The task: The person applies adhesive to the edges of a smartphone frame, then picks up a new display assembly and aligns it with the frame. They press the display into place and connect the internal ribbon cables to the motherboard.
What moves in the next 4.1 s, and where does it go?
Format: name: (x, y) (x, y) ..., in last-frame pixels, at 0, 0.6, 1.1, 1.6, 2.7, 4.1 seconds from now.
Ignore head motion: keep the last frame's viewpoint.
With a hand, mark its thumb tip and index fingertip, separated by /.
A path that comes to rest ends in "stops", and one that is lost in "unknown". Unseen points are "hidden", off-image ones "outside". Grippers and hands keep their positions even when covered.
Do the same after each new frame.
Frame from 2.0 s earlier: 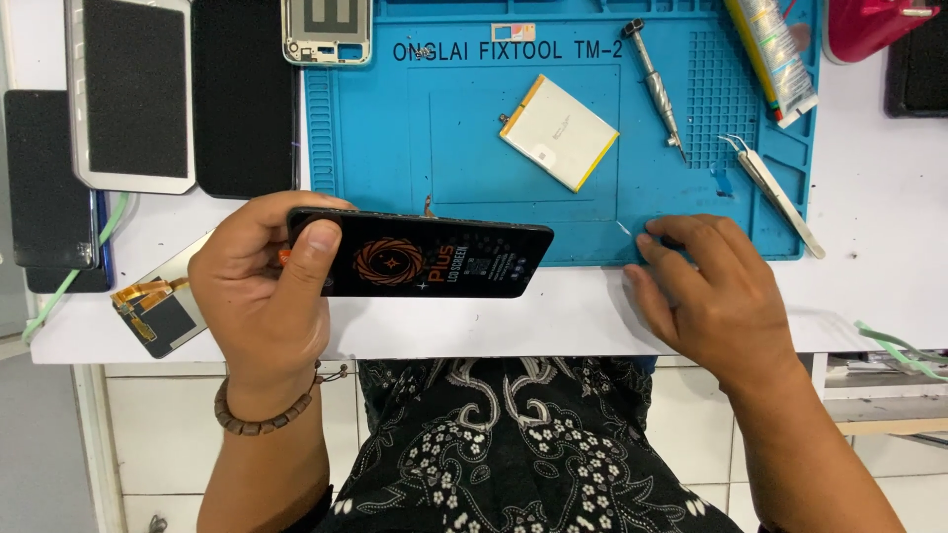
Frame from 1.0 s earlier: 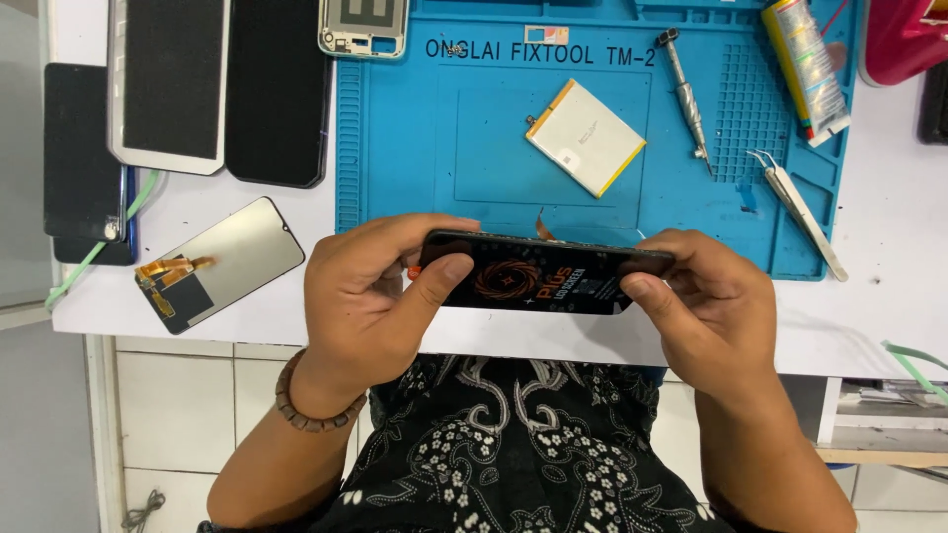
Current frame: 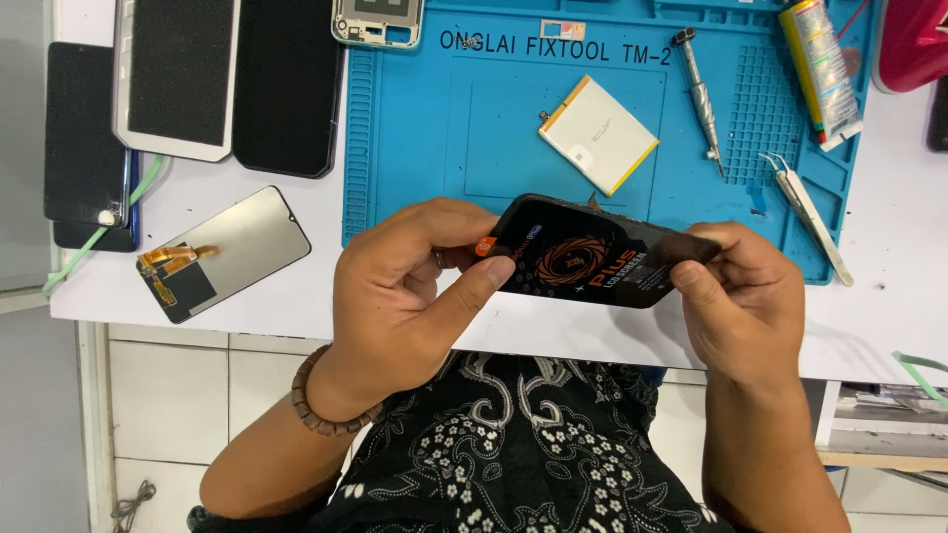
opened black smartphone with new display: (598, 252) (592, 262) (592, 276) (565, 245) (538, 249) (571, 327)
left hand: (502, 265)/(490, 240) (504, 260)/(488, 194) (497, 260)/(491, 241) (470, 215)/(454, 137) (526, 314)/(497, 192) (556, 415)/(529, 307)
right hand: (686, 268)/(683, 246) (674, 278)/(674, 259) (676, 288)/(678, 264) (666, 306)/(669, 293) (547, 298)/(573, 295) (589, 470)/(576, 479)

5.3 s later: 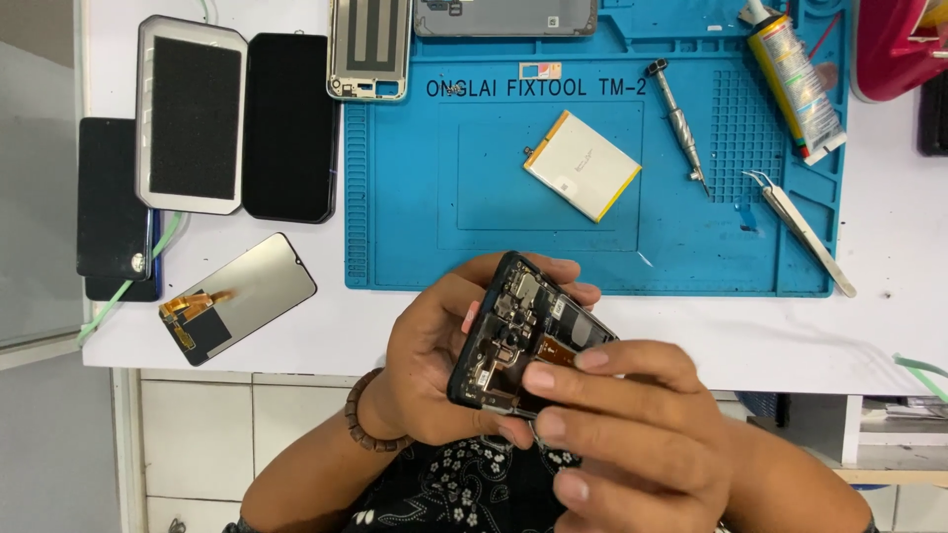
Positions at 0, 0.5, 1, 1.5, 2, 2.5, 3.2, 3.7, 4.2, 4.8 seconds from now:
opened black smartphone with new display: (536, 341) (536, 339) (537, 344) (534, 344) (533, 344) (537, 346) (523, 336) stops
left hand: (517, 435)/(508, 332) (518, 437)/(506, 325) (518, 446)/(507, 335) (511, 446)/(499, 338) (514, 445)/(498, 336) (520, 449)/(501, 336) (506, 431)/(495, 307) (513, 427)/(493, 310) (509, 434)/(468, 261) (511, 434)/(475, 263)
right hand: (563, 532)/(565, 483) (589, 531)/(599, 480) (573, 519)/(568, 482) (571, 530)/(559, 479) (561, 529)/(559, 479) (577, 526)/(572, 490) (577, 425)/(650, 391) (542, 386)/(581, 385) (538, 385)/(541, 362) (542, 388)/(529, 360)

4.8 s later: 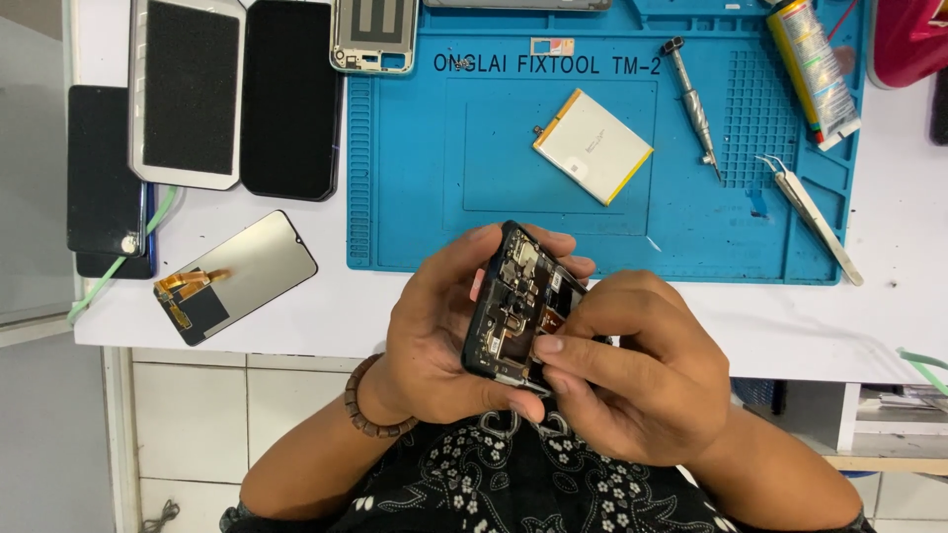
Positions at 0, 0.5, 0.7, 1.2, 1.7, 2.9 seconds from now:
opened black smartphone with new display: (536, 314) (532, 308) (532, 309) (527, 305) (515, 282) (528, 233)
left hand: (527, 418)/(497, 240) (514, 419)/(495, 238) (517, 408)/(493, 237) (511, 406)/(489, 235) (487, 358)/(458, 180) (518, 255)/(517, 232)
right hand: (558, 371)/(545, 343) (549, 363)/(538, 335) (546, 356)/(539, 331) (542, 357)/(532, 333) (579, 304)/(569, 247) (552, 285)/(552, 265)

